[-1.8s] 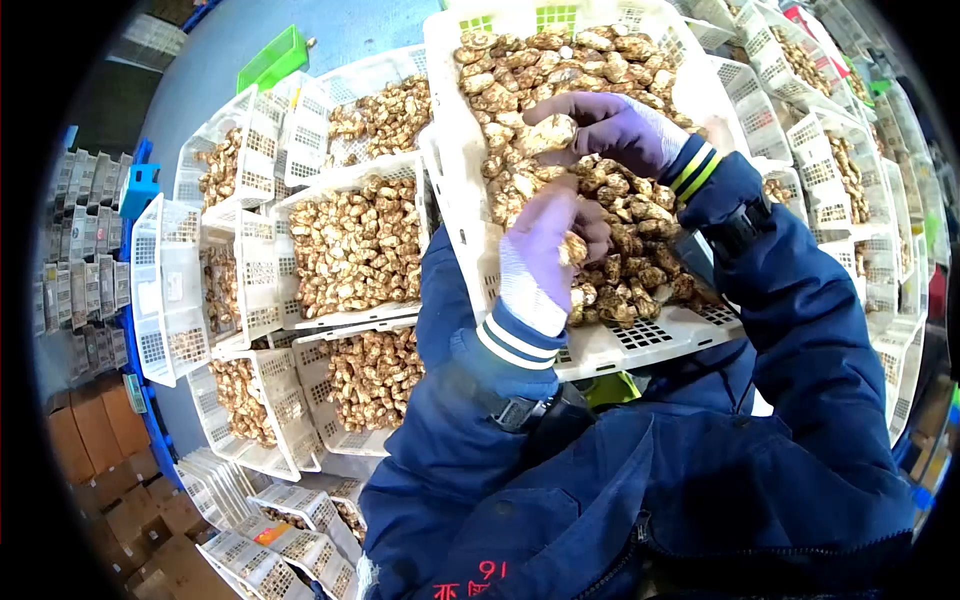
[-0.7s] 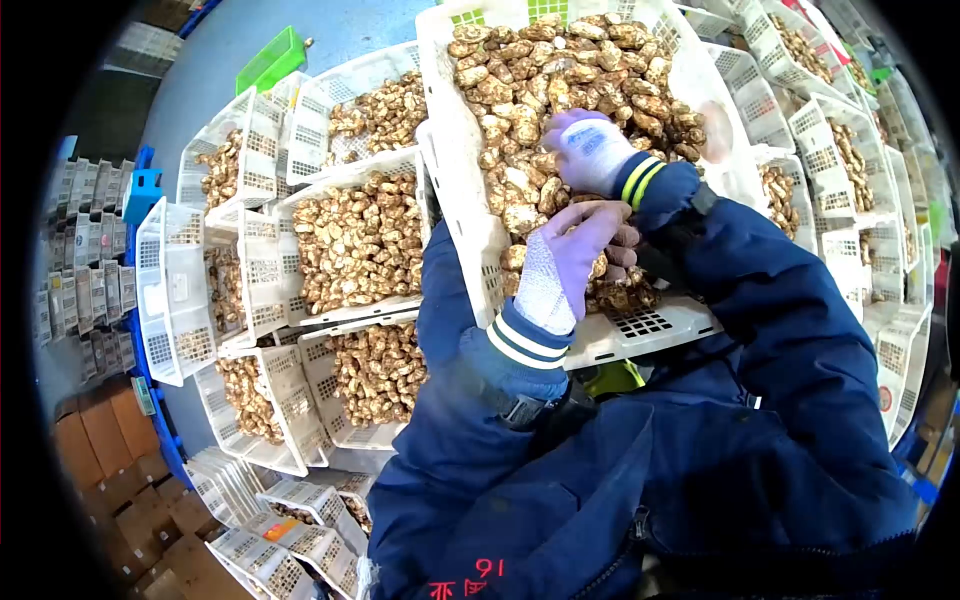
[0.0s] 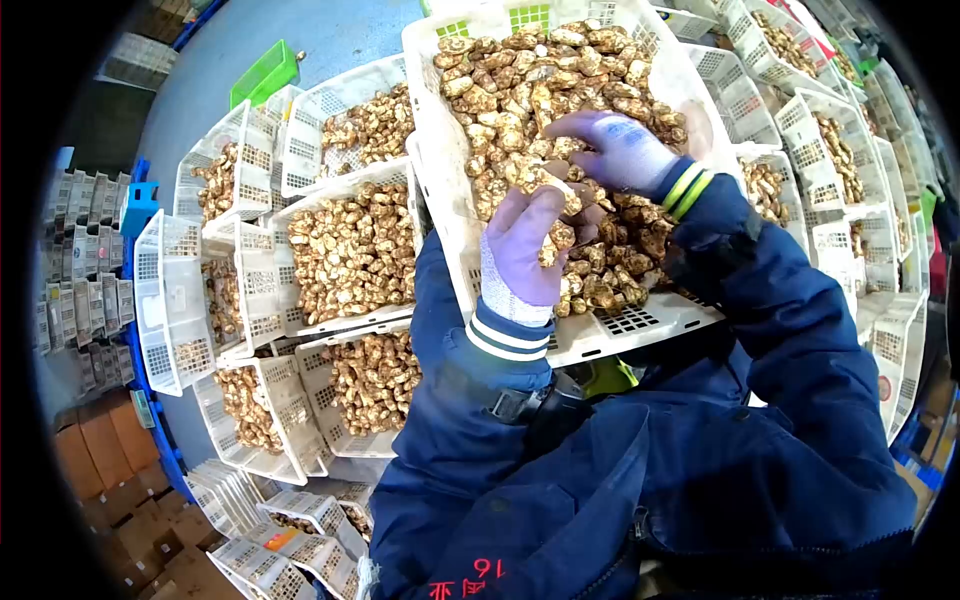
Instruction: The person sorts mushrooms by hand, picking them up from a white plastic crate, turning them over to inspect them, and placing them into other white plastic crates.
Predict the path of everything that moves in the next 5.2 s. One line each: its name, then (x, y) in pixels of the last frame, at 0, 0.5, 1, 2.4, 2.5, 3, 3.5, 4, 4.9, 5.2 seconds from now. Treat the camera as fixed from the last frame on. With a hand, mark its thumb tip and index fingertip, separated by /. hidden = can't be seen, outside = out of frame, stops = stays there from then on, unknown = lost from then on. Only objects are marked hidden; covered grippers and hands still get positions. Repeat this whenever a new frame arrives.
stubby brown-and-cream mushroom: (558, 240) (458, 237) (520, 237) (520, 232) (526, 234) (530, 240) (484, 245) (520, 255) (550, 261) (547, 265)
plump cream mushroom: hidden hidden (571, 118) (542, 185) (540, 186) (532, 205) (469, 210) (519, 222) hidden hidden
small brown-and-cream mushroom: hidden hidden hidden (601, 119) (599, 139) (547, 167) (496, 198) (539, 217) (565, 227) hidden
left hand: (555, 239)/(564, 192) (485, 202)/(451, 166) (504, 198)/(510, 178) (485, 174)/(525, 150) (493, 176)/(527, 155) (510, 176)/(521, 165) (427, 189)/(470, 177) (527, 199)/(549, 193) (542, 194)/(558, 179) (560, 214)/(569, 180)
right hand: (575, 154)/(554, 128) (582, 147)/(568, 139) (584, 124)/(575, 112) (607, 126)/(597, 132) (615, 148)/(599, 158) (622, 105)/(616, 92) (627, 148)/(613, 139) (609, 154)/(611, 152) (579, 109)/(565, 88) (587, 150)/(571, 128)

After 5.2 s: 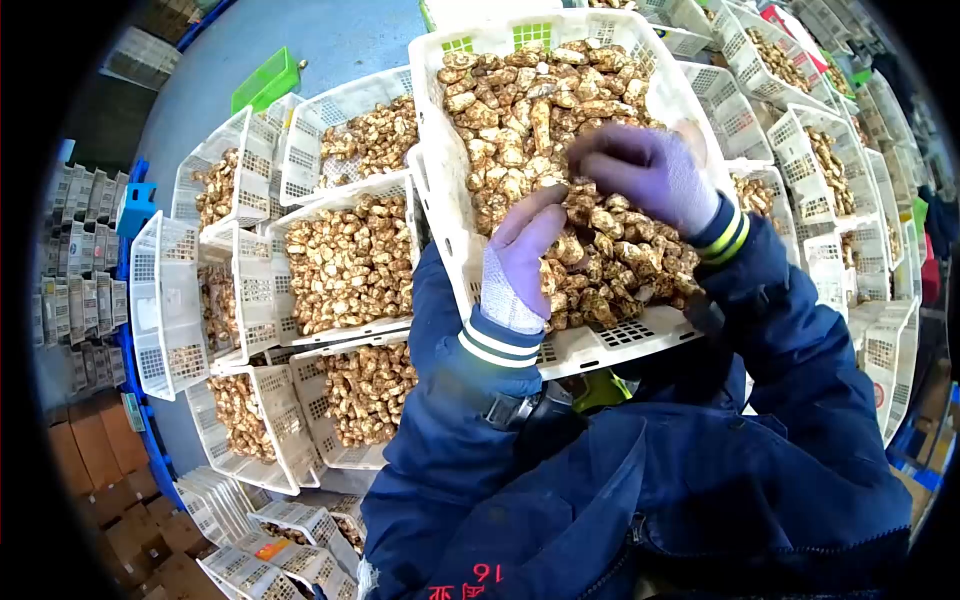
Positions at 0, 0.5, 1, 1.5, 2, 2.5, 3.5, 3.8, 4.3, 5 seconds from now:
brown-capped mushroom: hidden hidden hidden hidden (569, 152) (602, 156) (917, 370) (890, 357) (438, 235) hidden
left hand: (562, 228)/(571, 196) (617, 259)/(640, 252) (590, 227)/(611, 223) (641, 285)/(657, 285) (602, 250)/(626, 221) (599, 253)/(620, 229) (839, 344)/(837, 318) (864, 330)/(830, 328) (440, 233)/(447, 185) (560, 225)/(573, 215)
right hand: (589, 167)/(573, 146) (558, 216)/(524, 194) (582, 78)/(593, 65) (567, 125)/(561, 110) (580, 137)/(549, 133) (618, 161)/(576, 142) (924, 383)/(925, 336) (882, 371)/(898, 331) (760, 293)/(758, 250) (540, 168)/(524, 149)

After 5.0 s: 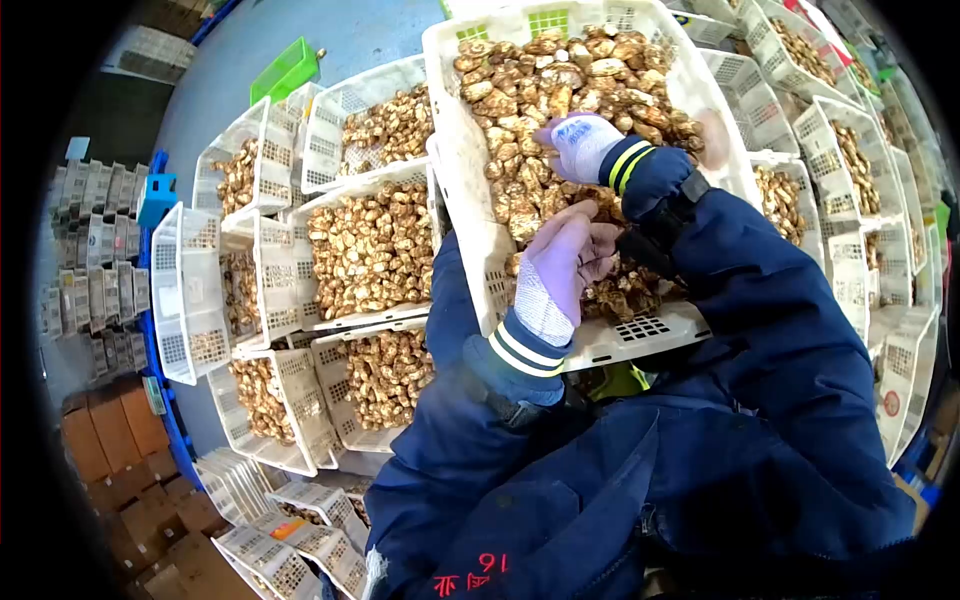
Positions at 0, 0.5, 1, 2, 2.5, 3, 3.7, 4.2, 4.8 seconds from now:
tapered cream mushroom: hidden (573, 205) (541, 214) (539, 247) (531, 244) (510, 252) hidden hidden hidden
mottled tan mushroom: hidden hidden hidden (566, 175) (546, 211) (515, 205) hidden hidden hidden
oval cream mushroom: hidden hidden hidden hidden hidden hidden hidden (592, 208) (546, 201)
left hand: (575, 218)/(591, 206) (547, 208)/(559, 188) (514, 205)/(521, 182) (518, 196)/(546, 165) (497, 194)/(536, 171) (451, 205)/(491, 155) (539, 196)/(545, 172) (573, 193)/(580, 176) (513, 176)/(535, 160)
right hand: (559, 157)/(543, 137) (552, 129)/(539, 114) (572, 157)/(567, 145) (599, 152)/(568, 148) (561, 166)/(559, 152) (634, 88)/(616, 66) (638, 156)/(629, 148) (592, 158)/(580, 153) (575, 167)/(565, 148)

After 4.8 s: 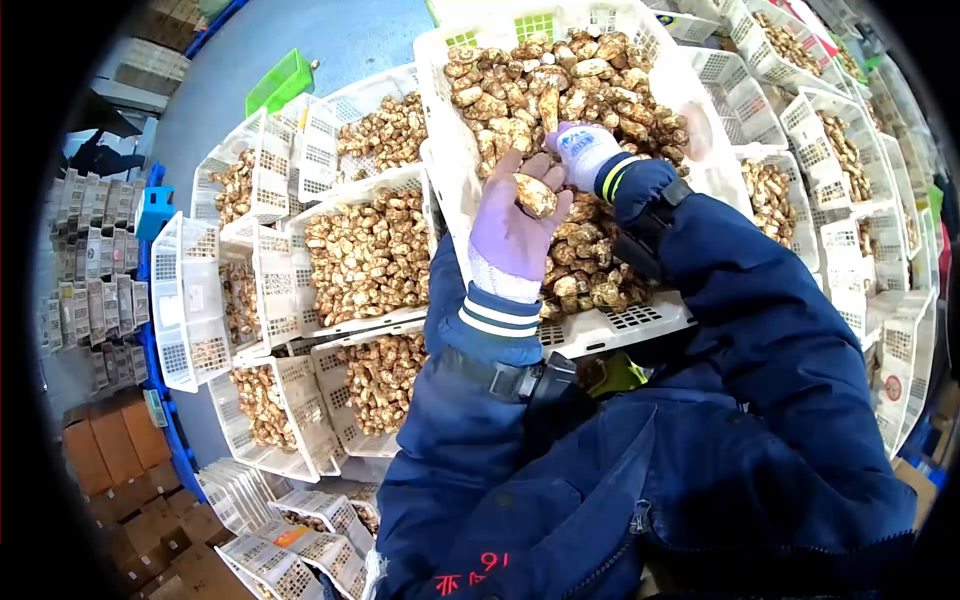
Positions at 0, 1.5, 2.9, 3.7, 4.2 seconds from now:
oval cream mushroom: (534, 193) (394, 266) hidden hidden hidden
left hand: (502, 170)/(523, 156) (369, 226)/(366, 193) (324, 275)/(306, 270) (381, 246)/(366, 238) (327, 298)/(310, 290)
right hand: (563, 165)/(554, 147) (623, 131)/(605, 106) (540, 179)/(532, 164) (544, 175)/(532, 161) (533, 178)/(528, 164)

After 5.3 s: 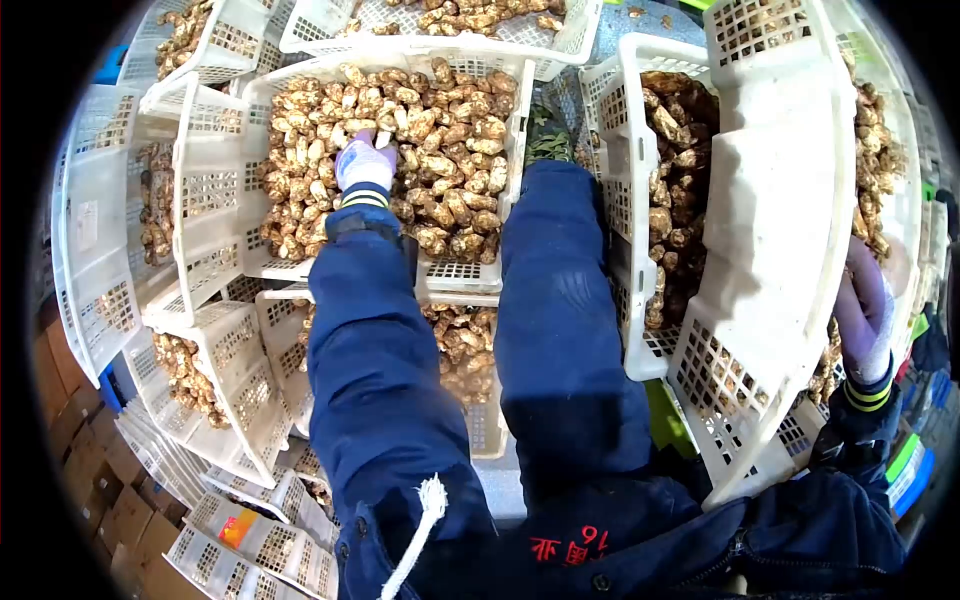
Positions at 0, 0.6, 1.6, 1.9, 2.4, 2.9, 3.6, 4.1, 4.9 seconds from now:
thick pale-stemmed mushroom: hidden hidden hidden hidden hidden hidden (450, 169) (426, 176) (408, 325)
left hand: (392, 146)/(372, 135) (367, 156)/(391, 145) (341, 208)/(326, 193) (491, 234)/(486, 206) (495, 222)/(500, 184) (382, 187)/(353, 158) (447, 185)/(457, 160) (399, 178)/(431, 160) (421, 332)/(412, 316)
right hand: (838, 281)/(822, 239) (856, 295)/(844, 245) (848, 285)/(830, 242) (848, 287)/(832, 241) (845, 286)/(827, 241) (843, 286)/(826, 239) (843, 285)/(825, 241) stops

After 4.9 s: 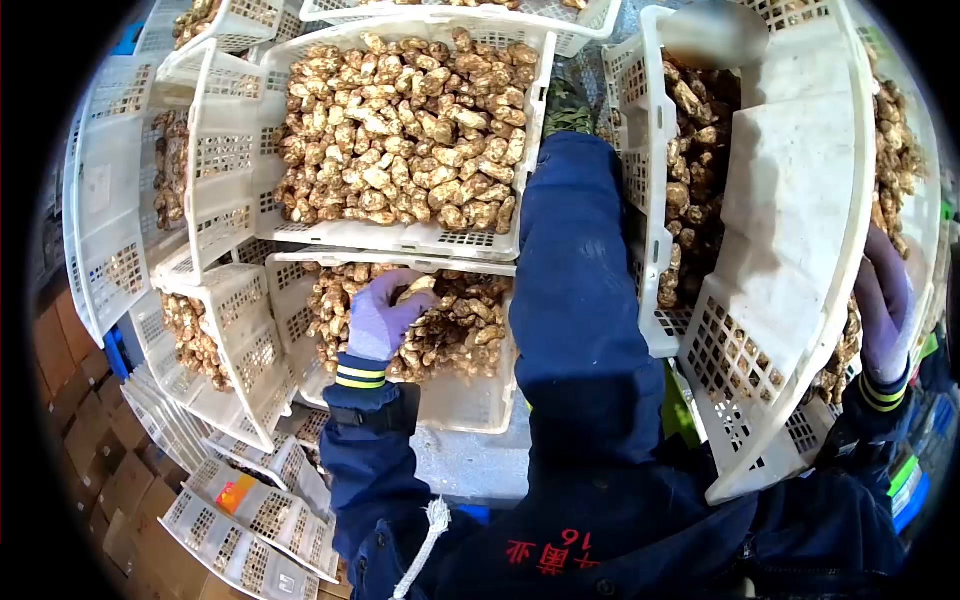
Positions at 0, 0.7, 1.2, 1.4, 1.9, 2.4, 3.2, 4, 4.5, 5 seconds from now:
small pale mushroom: hidden hidden hidden hidden hidden hidden hidden hidden (364, 124) (412, 103)
left hand: (428, 296)/(421, 280) (473, 142)/(481, 113) (399, 133)/(426, 112) (450, 147)/(434, 144) (465, 176)/(471, 152) (520, 131)/(530, 90) (443, 135)/(430, 114) (478, 166)/(467, 141) (402, 136)/(371, 118) (444, 144)/(433, 118)

